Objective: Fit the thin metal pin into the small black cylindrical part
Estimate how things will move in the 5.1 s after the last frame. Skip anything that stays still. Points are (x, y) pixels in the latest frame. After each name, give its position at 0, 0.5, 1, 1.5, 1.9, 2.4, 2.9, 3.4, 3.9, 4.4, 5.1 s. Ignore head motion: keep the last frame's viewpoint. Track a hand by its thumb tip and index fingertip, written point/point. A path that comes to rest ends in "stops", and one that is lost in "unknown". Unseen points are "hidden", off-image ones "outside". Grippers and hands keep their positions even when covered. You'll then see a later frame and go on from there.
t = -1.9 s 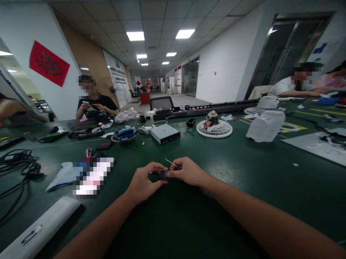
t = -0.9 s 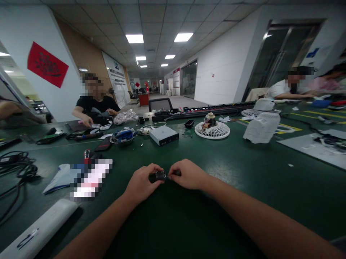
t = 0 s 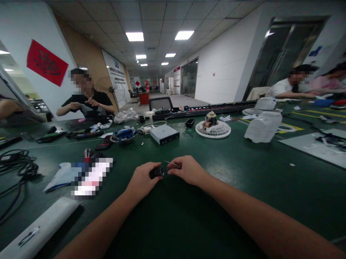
thin metal pin tool with dark handle: (175, 165) (175, 165) (175, 166) (174, 170) (174, 169) (175, 169) (174, 172) (174, 173) (176, 165) (175, 168) (174, 172)
left hand: (160, 177)/(162, 165) (166, 185)/(169, 173) (159, 175)/(160, 168) (160, 177)/(160, 171) (160, 177)/(160, 171) (159, 178)/(161, 173) (159, 178)/(162, 172) (157, 175)/(158, 169) (163, 176)/(164, 164) (165, 180)/(165, 169) (165, 182)/(167, 173)
right hand: (169, 173)/(168, 170) (167, 177)/(168, 173) (172, 168)/(171, 167) (172, 173)/(169, 173) (171, 173)/(168, 174) (172, 173)/(169, 174) (173, 175)/(172, 175) (172, 177)/(172, 174) (168, 169)/(165, 163) (169, 171)/(167, 170) (166, 178)/(167, 173)

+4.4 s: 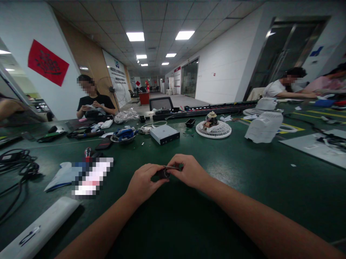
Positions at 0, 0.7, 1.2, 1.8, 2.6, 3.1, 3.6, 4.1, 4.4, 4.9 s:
small black cylindrical part: (163, 173) (162, 176) (158, 168) (159, 172) (159, 174) (155, 171) (158, 172) (161, 175) stops
left hand: (166, 180)/(166, 169) (165, 182)/(167, 173) (160, 173)/(160, 165) (160, 175)/(162, 167) (161, 177)/(164, 169) (158, 174)/(159, 166) (162, 176)/(162, 168) (165, 181)/(165, 170) stops
right hand: (169, 171)/(167, 170) (167, 178)/(167, 173) (172, 165)/(171, 165) (174, 172)/(172, 172) (173, 172)/(170, 173) (173, 175)/(178, 171) (172, 171)/(169, 168) (170, 172)/(167, 171) stops

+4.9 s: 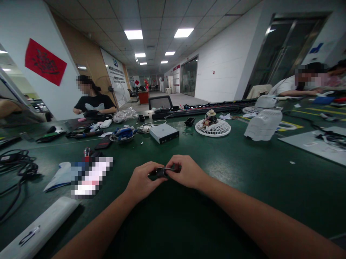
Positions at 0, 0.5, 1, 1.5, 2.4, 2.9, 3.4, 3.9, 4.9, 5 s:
left hand: (165, 179)/(164, 170) (164, 178)/(164, 168) (165, 180)/(166, 170) (165, 180)/(166, 170) (161, 175)/(160, 166) (161, 176)/(162, 169) (162, 177)/(163, 168) (160, 176)/(163, 169) (117, 163)/(114, 161) (117, 163)/(114, 160)
right hand: (168, 172)/(167, 171) (167, 170)/(166, 170) (166, 172)/(167, 170) (167, 174)/(165, 174) (173, 167)/(169, 167) (172, 171)/(170, 173) (172, 170)/(170, 172) (174, 172)/(174, 173) (171, 169)/(174, 169) (171, 169)/(174, 169)

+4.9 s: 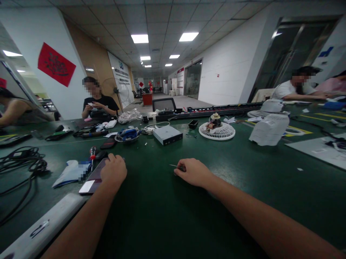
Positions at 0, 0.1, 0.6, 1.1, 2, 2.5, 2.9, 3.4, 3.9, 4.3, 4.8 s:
small black cylindrical part: hidden hidden (146, 164) (166, 174) (159, 166) (161, 170) (162, 171) (159, 170) (163, 172) (164, 175) (164, 172)
thin metal pin tool with dark handle: (180, 168) (179, 167) (179, 171) (178, 165) (178, 162) (178, 169) (178, 170) (182, 166) (180, 160) (179, 164) (177, 164)
left hand: (122, 163)/(119, 161) (122, 163)/(119, 160) (148, 165)/(145, 162) (171, 181)/(171, 170) (162, 169)/(161, 162) (162, 176)/(165, 166) (163, 176)/(166, 167) (160, 174)/(162, 166) (165, 178)/(167, 169) (167, 181)/(169, 171) (166, 178)/(168, 168)
right hand: (175, 171)/(178, 171) (175, 170)/(178, 171) (176, 176)/(176, 174) (172, 171)/(170, 170) (176, 164)/(174, 164) (176, 171)/(173, 171) (176, 172)/(175, 173) (181, 175)/(184, 173) (172, 167)/(171, 166) (172, 174)/(171, 172) (172, 172)/(170, 172)

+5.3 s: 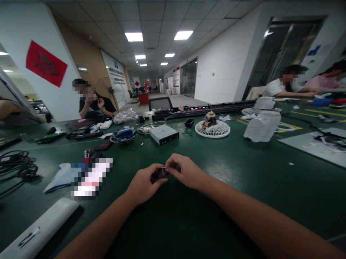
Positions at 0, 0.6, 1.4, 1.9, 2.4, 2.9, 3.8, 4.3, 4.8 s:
small black cylindrical part: (161, 173) (163, 178) (157, 170) (158, 172) (153, 169) (159, 172) (160, 170) (157, 170) (157, 170)
thin metal pin tool with dark handle: (172, 168) (174, 170) (174, 164) (174, 168) (179, 164) (174, 162) (172, 164) (174, 168) (177, 165)
left hand: (165, 180)/(166, 169) (165, 185)/(169, 174) (159, 175)/(160, 166) (159, 177)/(162, 167) (154, 172)/(157, 165) (161, 178)/(162, 169) (160, 175)/(162, 167) (159, 176)/(160, 166) (158, 174)/(160, 166)
right hand: (168, 171)/(167, 169) (168, 182)/(169, 175) (172, 167)/(169, 167) (173, 171)/(170, 171) (174, 173)/(182, 171) (169, 171)/(168, 170) (168, 165)/(167, 164) (172, 170)/(170, 170) (175, 169)/(177, 170)

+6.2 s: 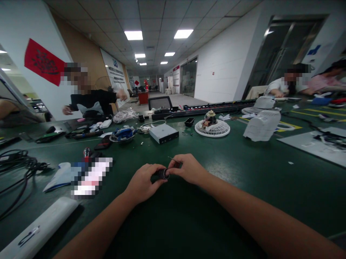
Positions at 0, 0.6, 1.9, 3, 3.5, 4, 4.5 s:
small black cylindrical part: (162, 173) (156, 167) (157, 171) (160, 172) stops
left hand: (164, 181)/(166, 171) (158, 172)/(159, 164) (157, 174)/(161, 166) (163, 178)/(165, 168) stops
right hand: (167, 173)/(169, 172) (171, 163)/(170, 161) (177, 173)/(178, 173) (167, 172)/(166, 171) (166, 170)/(165, 168) (167, 170)/(165, 169) (166, 169)/(168, 165)

